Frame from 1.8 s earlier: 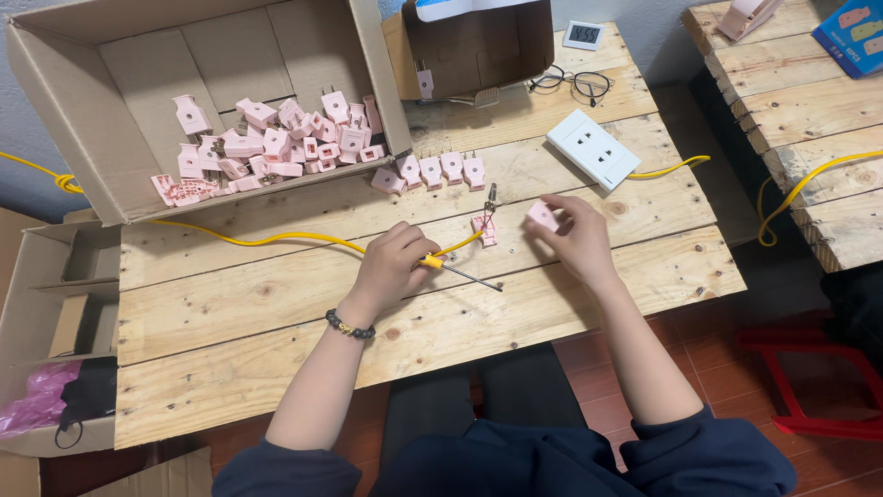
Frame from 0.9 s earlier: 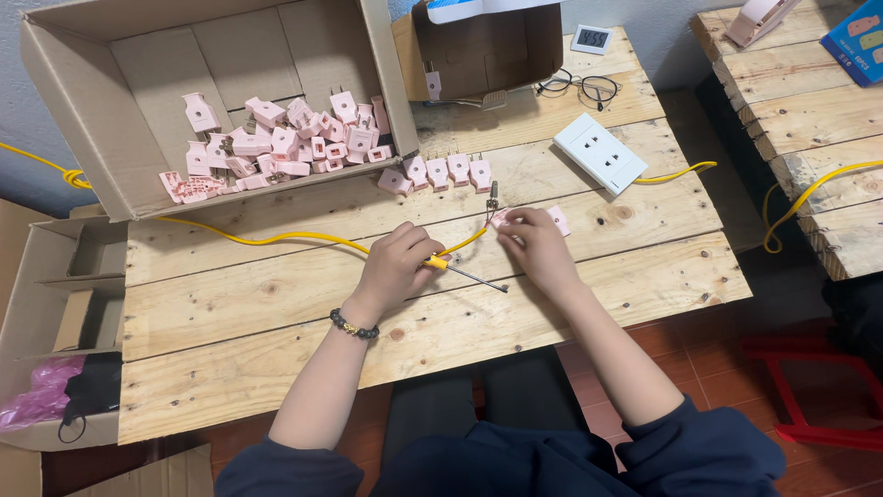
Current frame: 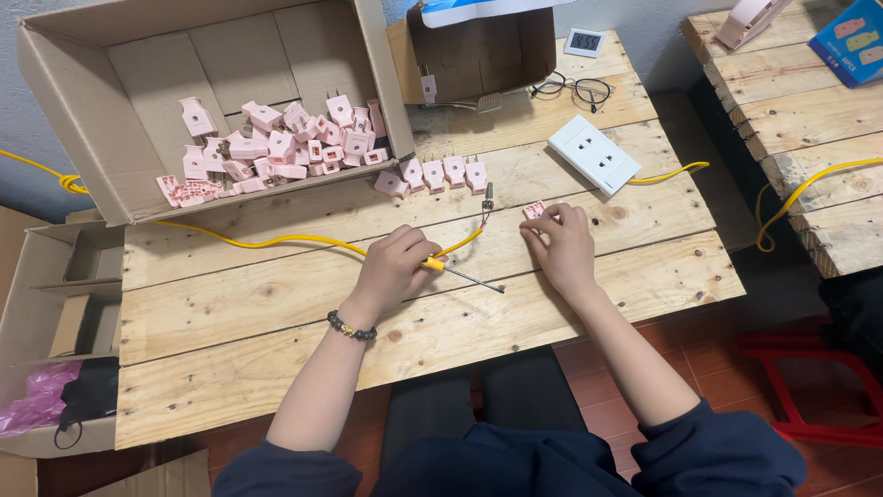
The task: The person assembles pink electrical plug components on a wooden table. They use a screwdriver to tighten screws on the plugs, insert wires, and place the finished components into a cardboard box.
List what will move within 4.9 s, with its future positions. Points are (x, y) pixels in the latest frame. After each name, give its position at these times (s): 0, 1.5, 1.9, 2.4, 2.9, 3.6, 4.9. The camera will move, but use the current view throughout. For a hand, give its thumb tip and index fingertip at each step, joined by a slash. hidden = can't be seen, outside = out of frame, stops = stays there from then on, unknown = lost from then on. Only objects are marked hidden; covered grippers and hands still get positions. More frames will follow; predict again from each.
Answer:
yellow-handled screwdriver: (446, 269) (427, 221) (425, 223) (425, 229) (426, 231) (439, 258) (440, 267)
metal plug pin: (488, 195) (478, 198) (479, 206) (479, 207) (480, 206) (476, 209) (525, 165)
left hand: (438, 258)/(435, 256) (415, 229)/(420, 219) (414, 233)/(424, 226) (424, 240)/(422, 223) (417, 241)/(420, 231) (437, 262)/(435, 255) (443, 262)/(444, 258)
right hand: (525, 231)/(525, 228) (488, 203)/(483, 193) (487, 206)/(482, 198) (482, 212)/(477, 206) (483, 208)/(478, 200) (481, 204)/(480, 202) (486, 211)/(473, 210)

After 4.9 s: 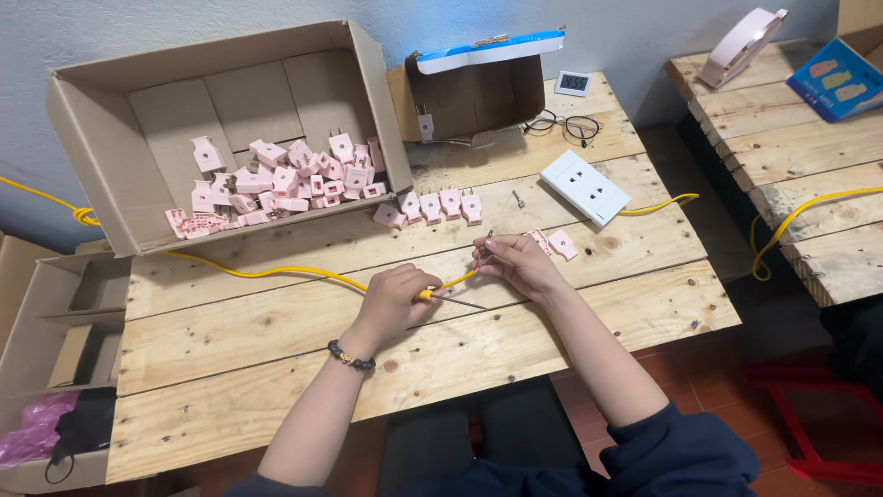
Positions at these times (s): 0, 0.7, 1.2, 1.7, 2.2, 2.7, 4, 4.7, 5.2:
yellow-handled screwdriver: (437, 297) (427, 263) (428, 263) (432, 264) (428, 269) (440, 296) (416, 267) (394, 256) (394, 256)
metal plug pin: (488, 239) (485, 245) (484, 251) (487, 246) (485, 247) (489, 245) (497, 234) (463, 273) (458, 288)
left hand: (440, 292)/(441, 288) (422, 269)/(425, 263) (421, 270)/(429, 261) (426, 274)/(429, 251) (412, 263)/(420, 265) (435, 297)/(432, 287) (413, 276)/(409, 261) (450, 287)/(463, 278) (444, 285)/(451, 285)
right hand: (482, 242)/(470, 240) (484, 247)/(480, 244) (481, 250)/(479, 245) (483, 247)/(482, 242) (480, 247)/(479, 241) (489, 240)/(485, 239) (501, 230)/(496, 230) (467, 280)/(462, 267) (536, 254)/(538, 241)

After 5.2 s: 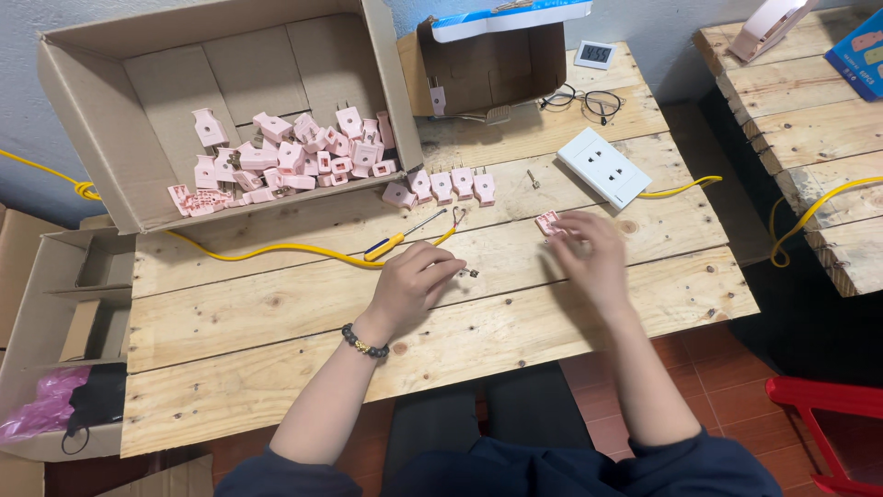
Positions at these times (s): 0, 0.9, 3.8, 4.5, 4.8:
pink plug base half: (549, 225) (472, 257) (488, 245) (494, 241) (494, 238)
metal plug pin: (468, 272) (459, 266) (482, 233) stops
right hand: (549, 238)/(552, 224) (466, 271)/(458, 255) (487, 245)/(484, 234) stops

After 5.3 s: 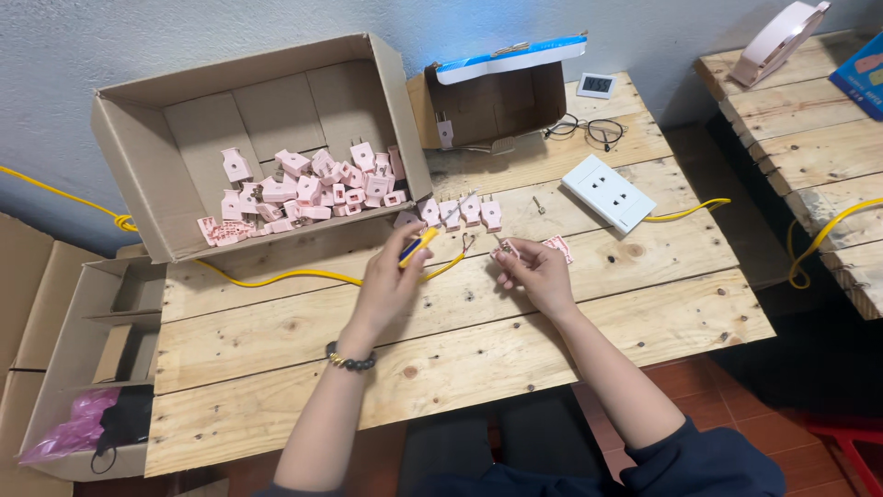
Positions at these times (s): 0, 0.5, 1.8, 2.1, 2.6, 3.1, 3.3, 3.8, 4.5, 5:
yellow-handled screwdriver: (429, 236) (456, 270) (467, 272) (467, 272) (462, 276) (456, 264) (457, 263) (452, 260) (456, 263) (434, 267)
pink plug base half: (506, 253) (516, 251) (517, 253) (516, 252) (513, 252) (557, 211) (543, 203) (540, 194) (541, 195) (496, 261)
metal plug pin: (538, 206) (538, 206) (538, 206) (538, 206) (538, 206) (538, 206) (536, 206) (532, 206) (526, 206) (488, 255)
metal plug pin: (501, 242) (506, 242) (506, 243) (505, 243) (502, 243) (546, 196) (534, 194) (534, 186) (536, 184) (529, 204)
left hand: (425, 259)/(426, 236) (449, 278)/(451, 266) (461, 288)/(466, 265) (462, 287)/(467, 264) (459, 283)/(453, 257) (450, 272)/(445, 254) (451, 272)/(446, 255) (443, 266)/(441, 255) (449, 268)/(448, 263) (447, 269)/(449, 257)
right hand: (500, 258)/(501, 243) (506, 255)/(508, 237) (510, 257)/(511, 239) (511, 258)/(511, 240) (510, 258)/(510, 240) (539, 211)/(540, 204) (530, 203)/(533, 196) (533, 196)/(537, 188) (527, 189)/(532, 188) (489, 253)/(485, 254)

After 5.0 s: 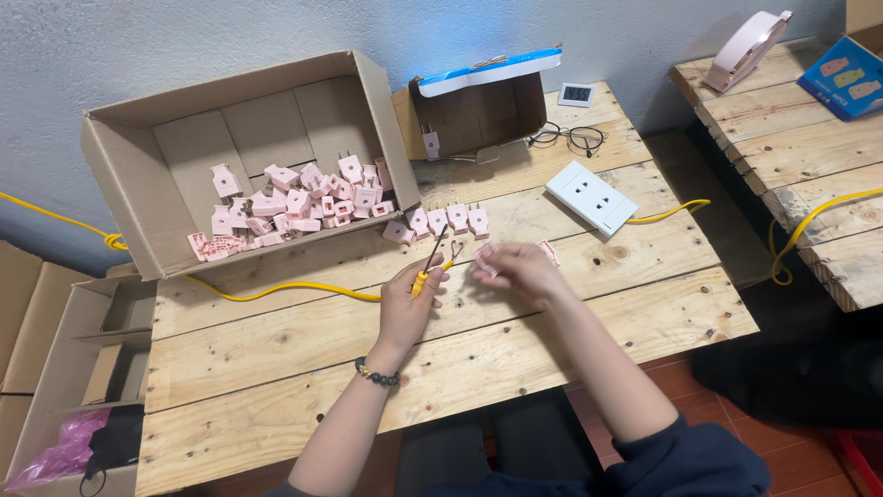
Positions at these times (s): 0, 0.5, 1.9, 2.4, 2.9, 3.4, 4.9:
pink plug base half: (487, 262) (508, 246) (466, 273) (468, 277) (464, 281) (462, 285) (494, 250)
metal plug pin: (479, 256) (442, 307) (445, 267) (450, 276) (449, 283) (448, 284) (485, 238)
metal plug pin: (517, 206) (511, 227) (457, 258) hidden hidden hidden (494, 236)
left hand: (439, 271)/(441, 259) (431, 273)/(432, 272) (433, 271)/(436, 266) (436, 280)/(444, 268) (442, 282)/(449, 282) (443, 284)/(448, 283) (436, 277)/(435, 275)
right hand: (480, 254)/(476, 256) (500, 238)/(499, 236) (461, 294)/(456, 274) (459, 296)/(453, 275) (455, 302)/(449, 281) (454, 297)/(449, 283) (485, 250)/(487, 233)

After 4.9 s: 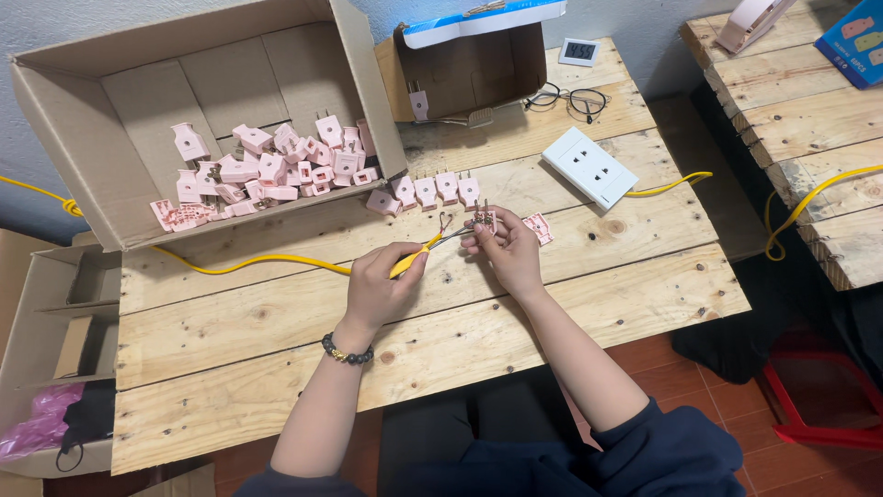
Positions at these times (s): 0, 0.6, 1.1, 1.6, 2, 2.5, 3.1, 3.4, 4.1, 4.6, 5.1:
yellow-handled screwdriver: (425, 248) (429, 254) (428, 247) (424, 246) (428, 245) (443, 268) (447, 286) stops
pink plug base half: (486, 224) (485, 225) (483, 223) (481, 225) (484, 225) (508, 211) (498, 215) (487, 219) (469, 235) stops
metal plug pin: (476, 211) (476, 214) (454, 243) (454, 243) (454, 243) (454, 243) (454, 243) (445, 254) hidden hidden hidden
metal plug pin: (486, 208) (483, 212) (475, 214) (473, 215) (475, 215) (501, 196) (491, 199) (480, 203) (458, 222) (461, 226) (453, 232)
left hand: (423, 253)/(422, 252) (430, 261)/(429, 256) (425, 255)/(422, 247) (410, 250)/(409, 225) (420, 255)/(421, 230) (442, 280)/(444, 260) (460, 285)/(454, 263) (448, 270)/(439, 264) (441, 268)/(445, 264) (434, 265)/(438, 259) (424, 244)/(432, 231)
right hand: (476, 224)/(478, 206) (474, 228)/(478, 209) (476, 230)/(475, 212) (475, 229)/(475, 212) (477, 230)/(478, 211) (501, 214)/(504, 199) (488, 216)/(492, 200) (477, 217)/(474, 206) (461, 237)/(455, 224) (460, 240)/(453, 226) (457, 249)/(451, 233)

